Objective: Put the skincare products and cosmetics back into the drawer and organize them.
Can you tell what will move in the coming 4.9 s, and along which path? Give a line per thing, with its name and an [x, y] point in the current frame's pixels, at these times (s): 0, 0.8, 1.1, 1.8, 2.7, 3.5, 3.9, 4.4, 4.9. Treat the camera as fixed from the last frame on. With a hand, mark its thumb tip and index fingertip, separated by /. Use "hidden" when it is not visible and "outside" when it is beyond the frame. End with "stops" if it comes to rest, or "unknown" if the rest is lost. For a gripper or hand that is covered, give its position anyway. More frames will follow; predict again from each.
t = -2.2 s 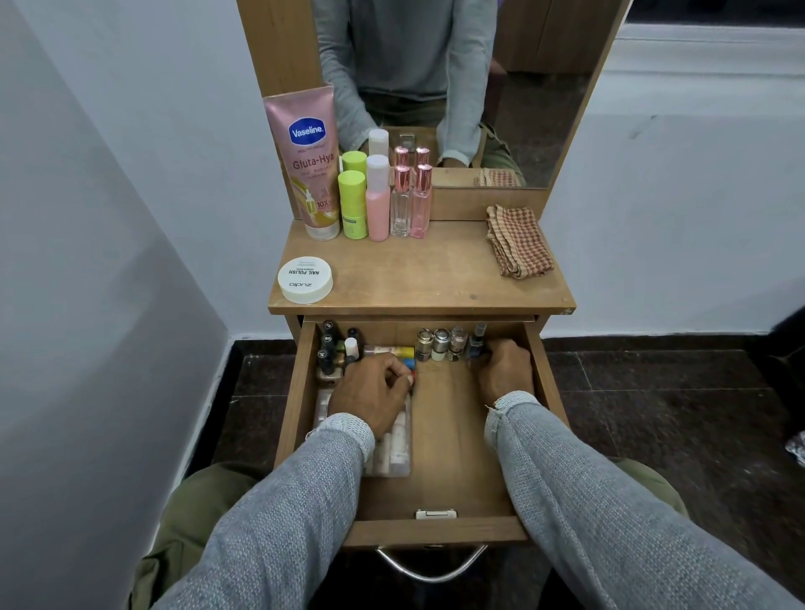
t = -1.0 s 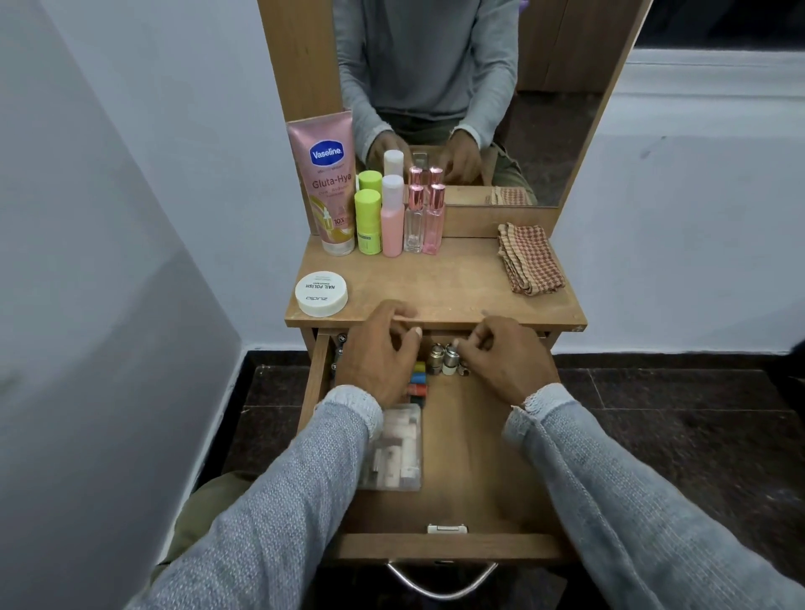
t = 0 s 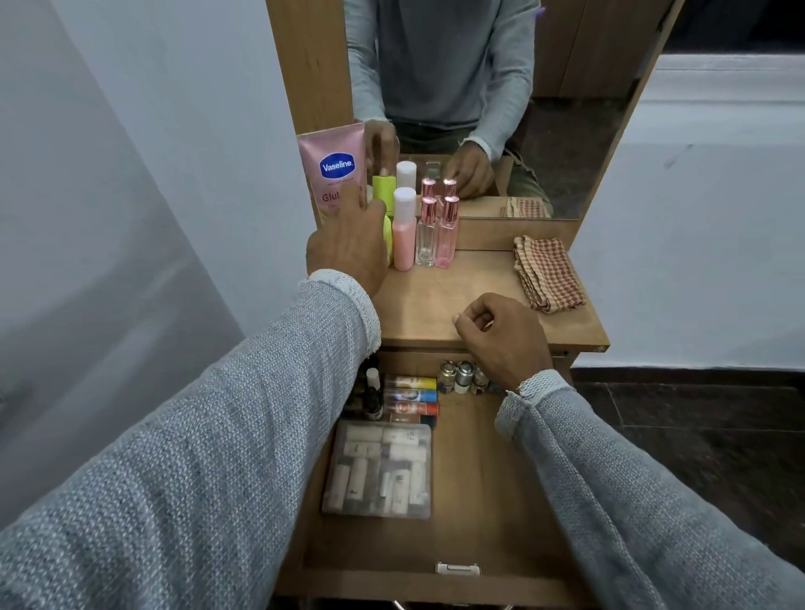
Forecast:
lime green bottle: [387, 236] [421, 321] [462, 407] [519, 406] [532, 393] [526, 385] stops
left hand: [368, 241]/[370, 211] [436, 307]/[407, 266] [456, 403]/[444, 380] [429, 420]/[430, 410] [425, 422]/[426, 412] [424, 422]/[425, 414] [426, 417]/[426, 410] [426, 289]/[423, 285] [425, 229]/[423, 199]
right hand: [458, 314]/[463, 322] [416, 358]/[444, 304] [433, 418]/[450, 388] [501, 416]/[518, 368] [486, 443]/[515, 411] [487, 438]/[513, 399] [485, 439]/[513, 403] [464, 322]/[478, 325] [455, 255]/[471, 210]

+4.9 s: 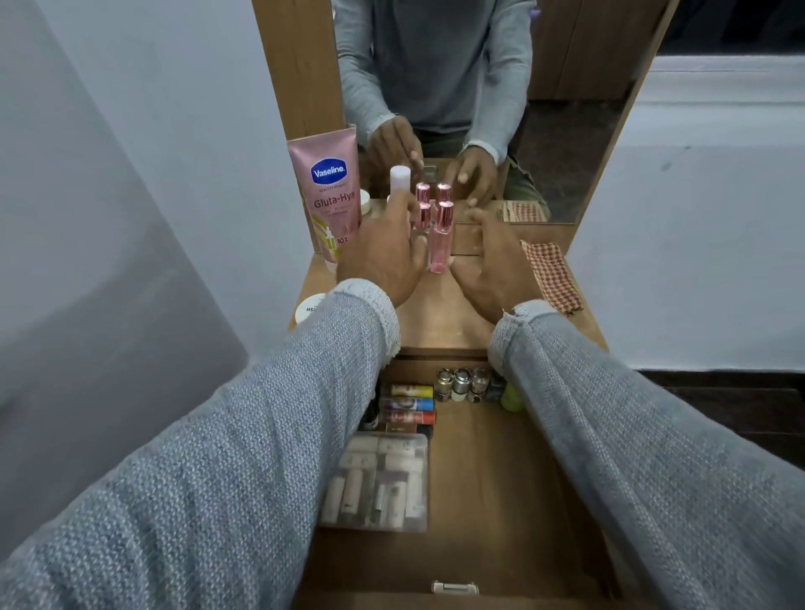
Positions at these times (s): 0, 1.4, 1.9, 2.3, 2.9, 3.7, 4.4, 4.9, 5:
pink glass perfume bottle: [440, 239] [421, 282] [414, 289] [420, 291] [433, 362] [461, 442] [470, 456] [464, 445] [467, 455]
clear glass perfume bottle: [423, 229] [423, 229] [423, 229] [419, 231] [482, 297] [484, 448] [488, 456] [486, 462] [487, 463]
left hand: [419, 235]/[417, 204] [425, 300]/[412, 266] [416, 306]/[387, 234] [416, 307]/[419, 249] [425, 376]/[427, 297] [448, 461]/[472, 386] [460, 458]/[470, 421] [458, 463]/[468, 430] [457, 474]/[469, 416]
right hand: [450, 261]/[466, 215] [404, 287]/[419, 242] [428, 246]/[442, 198] [416, 246]/[421, 202] [479, 290]/[489, 243] [484, 441]/[481, 404] [489, 448]/[479, 416] [485, 449]/[480, 415] [487, 468]/[482, 411]

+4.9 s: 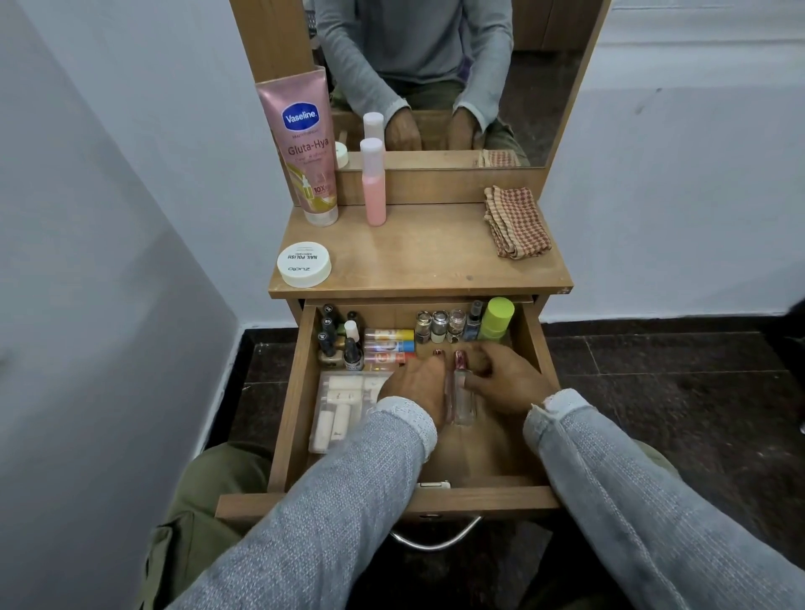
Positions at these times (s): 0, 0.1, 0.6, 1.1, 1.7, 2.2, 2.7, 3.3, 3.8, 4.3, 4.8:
clear glass perfume bottle: [462, 391] [462, 391] [453, 379] stops
pink bottle with white cap: [374, 182] [374, 182] [374, 182] [374, 182] [374, 182] [374, 182] [374, 182] [374, 182] [373, 180] [413, 215] [443, 279]
left hand: [436, 393]/[446, 365] [436, 403]/[447, 353] [428, 395]/[443, 345] [424, 389]/[442, 349] [426, 398]/[444, 357] [425, 397]/[437, 350] [425, 401]/[437, 354] [423, 295]/[425, 289] [394, 193]/[358, 186] [417, 224]/[413, 227] [431, 293]/[434, 277]
right hand: [461, 379]/[456, 350] [462, 395]/[457, 346] [452, 408]/[434, 352] [447, 401]/[432, 347] [454, 400]/[438, 352] [455, 401]/[437, 352] [455, 399]/[437, 350] [432, 313]/[432, 293] [425, 246]/[430, 240] [444, 206]/[437, 216] [457, 281]/[439, 280]

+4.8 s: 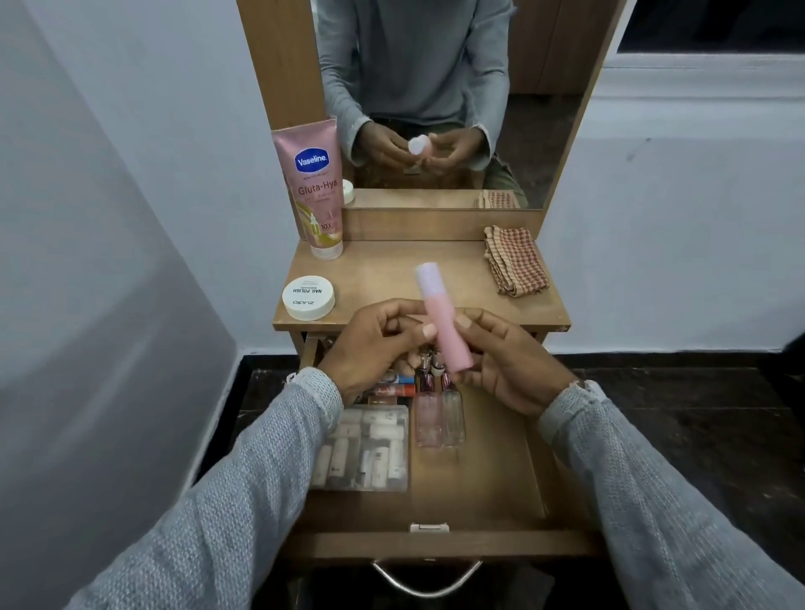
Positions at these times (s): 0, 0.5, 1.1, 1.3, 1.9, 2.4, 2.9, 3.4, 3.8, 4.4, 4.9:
pink bottle with white cap: [444, 318] [488, 425] [478, 421] [477, 421] [476, 421] [476, 422] [449, 432] stops
round white nail polish remover tub: [308, 297] [308, 297] [308, 297] [308, 297] [308, 297] [308, 297] [308, 297] [309, 298] [333, 328] [376, 384] [362, 430]
left hand: [433, 331]/[435, 315] [410, 423]/[424, 405] [426, 434]/[432, 408] [421, 433]/[431, 406] [417, 432]/[429, 406] [419, 431]/[430, 407] [378, 337]/[377, 331] [332, 323]/[297, 267] [349, 362]/[326, 277] [352, 397]/[349, 373] [337, 392]/[339, 381]
right hand: [458, 321]/[441, 317] [472, 427]/[492, 397] [468, 448]/[480, 397] [480, 458]/[478, 397] [477, 461]/[478, 398] [477, 461]/[477, 397] [439, 360]/[443, 340] [405, 315]/[412, 308] [369, 318]/[379, 295] [382, 370]/[384, 356] [368, 426]/[377, 424]

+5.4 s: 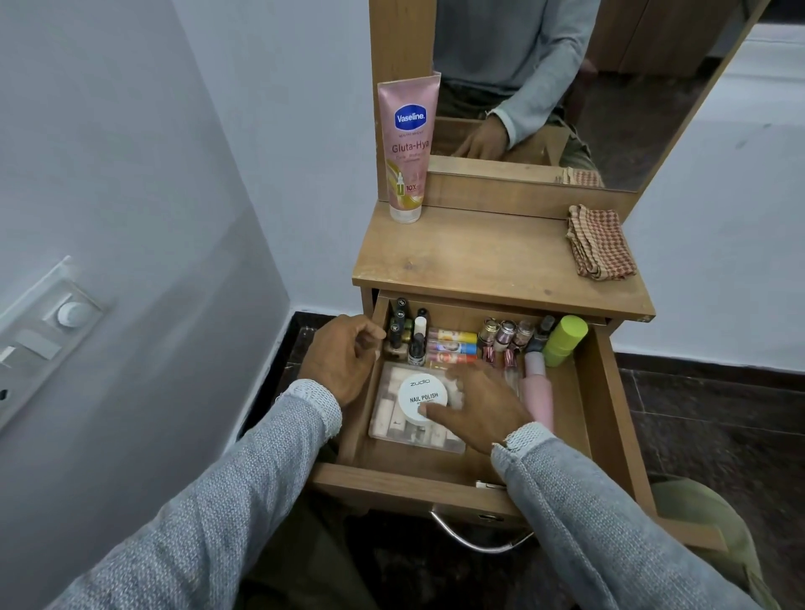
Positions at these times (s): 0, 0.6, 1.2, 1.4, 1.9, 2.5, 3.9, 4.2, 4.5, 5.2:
round white nail polish remover tub: [423, 399] [406, 398] stops
pink Vaseline lotion tube: [409, 148] [409, 148] [409, 148] [409, 148] [408, 147] [438, 221] [496, 449] [499, 454] stops
left hand: [372, 348]/[382, 339] [369, 349]/[381, 339] [374, 302]/[378, 302] [381, 234]/[381, 230] [421, 179]/[392, 165] [473, 263]/[459, 257] [434, 431]/[429, 435] [432, 438]/[434, 445] [430, 439]/[434, 446] [431, 435]/[441, 439]
right hand: [423, 405]/[445, 373] [407, 423]/[409, 365] [423, 353]/[436, 338] [459, 282]/[466, 277] [463, 240]/[470, 227] [460, 305]/[474, 257] [551, 481]/[541, 443] [561, 481]/[547, 442] [547, 474]/[538, 433] [550, 469]/[542, 435]

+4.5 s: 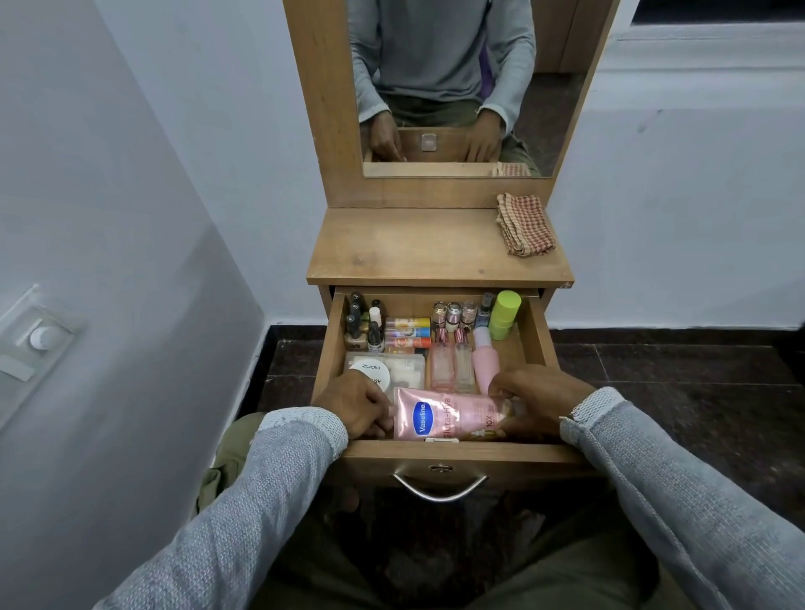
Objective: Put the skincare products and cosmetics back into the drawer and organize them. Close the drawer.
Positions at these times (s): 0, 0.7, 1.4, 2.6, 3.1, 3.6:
wooden drawer with metal handle: [440, 384] [440, 384] [440, 384] [441, 382] [438, 329] [436, 314]
left hand: [390, 411]/[393, 417] [390, 408]/[400, 411] [402, 374]/[410, 373] [404, 467]/[413, 473] [410, 384]/[416, 387] [409, 327]/[414, 330]
right hand: [495, 429]/[486, 396] [497, 425]/[491, 397] [460, 366]/[473, 387] [471, 467]/[458, 469] [466, 380]/[453, 383] [458, 325]/[448, 328]

